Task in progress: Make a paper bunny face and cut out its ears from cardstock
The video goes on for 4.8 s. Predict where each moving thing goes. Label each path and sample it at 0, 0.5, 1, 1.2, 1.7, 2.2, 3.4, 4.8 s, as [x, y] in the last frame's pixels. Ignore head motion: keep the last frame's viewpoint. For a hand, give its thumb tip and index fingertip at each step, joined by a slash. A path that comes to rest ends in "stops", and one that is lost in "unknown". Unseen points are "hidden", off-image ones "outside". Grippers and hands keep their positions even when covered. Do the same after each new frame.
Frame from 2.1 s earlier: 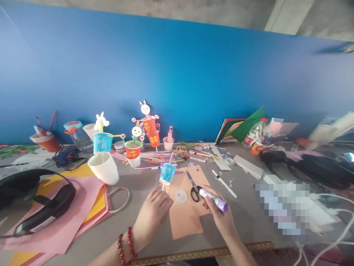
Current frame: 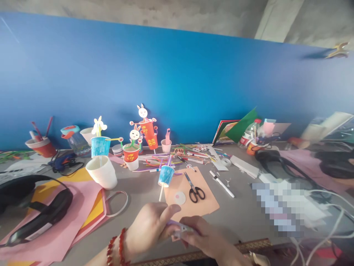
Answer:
purple and white glue stick: [181, 228] [212, 168] [210, 173] stops
blue paper cup with purple straws: [165, 176] [164, 174] [144, 186] stops
black-handled scissors: [194, 190] [194, 190] [194, 190] [194, 190] [194, 190] [194, 190] [194, 190] [201, 192]
pink paper strip: [168, 135] [168, 135] [168, 135] [168, 135] [168, 135] [168, 135] [167, 178] [172, 191]
left hand: [181, 235]/[182, 214] [165, 176]/[158, 162] [142, 187]/[134, 172] [142, 184]/[135, 170] [174, 213]/[178, 198] [182, 227]/[180, 197] [164, 192]/[164, 179] [171, 189]/[170, 201]

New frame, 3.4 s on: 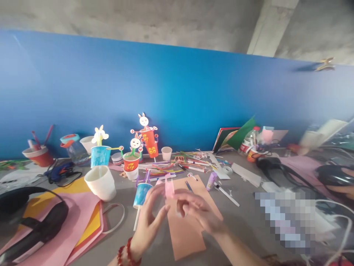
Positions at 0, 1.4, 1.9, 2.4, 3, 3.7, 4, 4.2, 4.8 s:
black-handled scissors: [189, 188] [204, 203] [189, 214] [199, 205] [189, 228] [185, 227] [185, 224] stops
pink paper strip: [169, 189] [175, 203] [181, 226] [182, 209] [166, 183] [175, 189] [175, 186] [178, 191] [180, 190]
left hand: [166, 204]/[166, 189] [173, 201]/[172, 213] [168, 229]/[167, 237] [180, 218]/[182, 222] [167, 196]/[165, 206] [171, 195]/[166, 203] [174, 196]/[170, 205] [173, 196]/[170, 204] [176, 197]/[173, 206]
right hand: [183, 205]/[172, 199] [206, 213]/[200, 209] [179, 232]/[187, 221] [185, 214]/[191, 206] [182, 246]/[188, 244] [180, 238]/[187, 242] [180, 231]/[186, 239] stops

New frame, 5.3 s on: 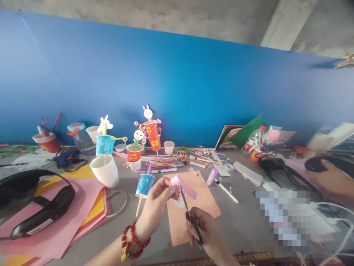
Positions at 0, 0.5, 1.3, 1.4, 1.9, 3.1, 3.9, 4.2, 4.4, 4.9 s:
pink paper strip: [183, 185] [187, 186] [190, 174] [188, 176] [197, 185] [192, 185] [194, 184] [194, 186] [200, 183] [195, 186]
left hand: [177, 184]/[172, 190] [178, 182]/[176, 188] [178, 186]/[176, 193] [178, 184]/[175, 191] [175, 182]/[173, 188] [179, 182]/[178, 186] stops
right hand: [184, 219]/[190, 227] [186, 217]/[192, 226] [184, 217]/[191, 223] [183, 217]/[190, 223] [183, 217]/[191, 224] [185, 214]/[189, 220] stops

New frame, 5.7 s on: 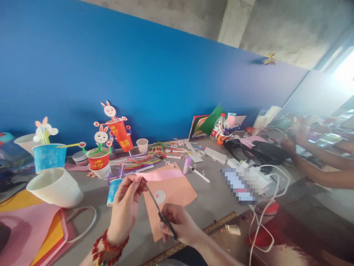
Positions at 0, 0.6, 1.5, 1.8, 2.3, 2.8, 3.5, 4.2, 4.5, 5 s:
pink paper strip: [158, 175] [152, 174] [158, 181] [162, 189] [165, 193] [171, 192] stops
left hand: [141, 179]/[139, 182] [139, 180]/[136, 183] [137, 188]/[137, 194] [144, 191]/[145, 197] [147, 193]/[147, 199] [147, 191]/[146, 199] [143, 188]/[142, 194] [144, 189]/[143, 195] [145, 187]/[143, 193] [143, 186]/[142, 192]
right hand: [157, 230]/[163, 224] [156, 233]/[163, 224] [154, 227]/[161, 228] [157, 223]/[162, 224] [159, 221]/[163, 225] [158, 220]/[163, 225] [157, 216]/[163, 220] [156, 216]/[163, 217] [157, 216]/[163, 217] [157, 213]/[163, 216]

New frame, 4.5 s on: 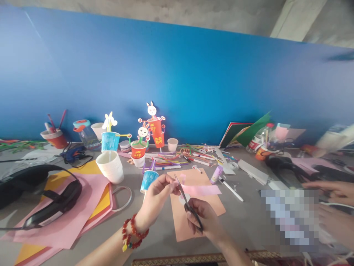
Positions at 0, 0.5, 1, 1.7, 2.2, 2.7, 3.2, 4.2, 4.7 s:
black-handled scissors: [188, 205] [188, 204] [187, 202] [186, 201] [186, 201] [187, 201] [188, 201] [191, 182] [194, 183]
pink paper strip: [200, 190] [199, 192] [197, 185] [195, 180] [190, 176] [198, 174] [192, 176] [222, 167] [222, 167]
small pink paper cutout: hidden hidden hidden hidden hidden hidden hidden [176, 184] [183, 194]
left hand: [179, 182]/[176, 187] [177, 180]/[174, 185] [176, 177]/[172, 183] [173, 175]/[172, 180] [175, 176]/[173, 181] [174, 176]/[173, 181] [174, 174]/[172, 180] [176, 177]/[175, 182] [183, 189]/[181, 194]
right hand: [185, 213]/[188, 216] [185, 210]/[189, 216] [185, 208]/[189, 214] [181, 206]/[190, 213] [183, 206]/[189, 214] [184, 205]/[190, 213] [185, 206]/[191, 212] [186, 189]/[189, 188] [185, 193]/[190, 188]

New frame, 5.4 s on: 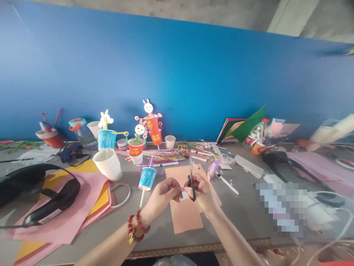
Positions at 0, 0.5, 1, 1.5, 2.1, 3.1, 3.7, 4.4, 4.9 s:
black-handled scissors: [191, 179] [196, 179] [194, 184] [198, 193] [202, 190] [208, 184] [204, 176] [198, 185] [197, 181]
pink paper strip: [217, 163] [217, 163] [217, 163] [217, 163] [217, 163] [217, 163] [217, 163] [185, 188] [182, 192]
left hand: [182, 188]/[180, 192] [180, 188]/[177, 191] [181, 187]/[178, 192] [179, 189]/[180, 192] [181, 190]/[183, 193] [181, 180]/[179, 182] [179, 181]/[176, 186] [169, 176]/[169, 178] [168, 165]/[166, 164]
right hand: [182, 189]/[189, 184] [187, 186]/[193, 185] [186, 191]/[190, 190] [200, 197]/[206, 200] [207, 196]/[210, 198] [208, 191]/[208, 186] [211, 181]/[210, 176] [190, 190]/[197, 186] [187, 191]/[191, 186]

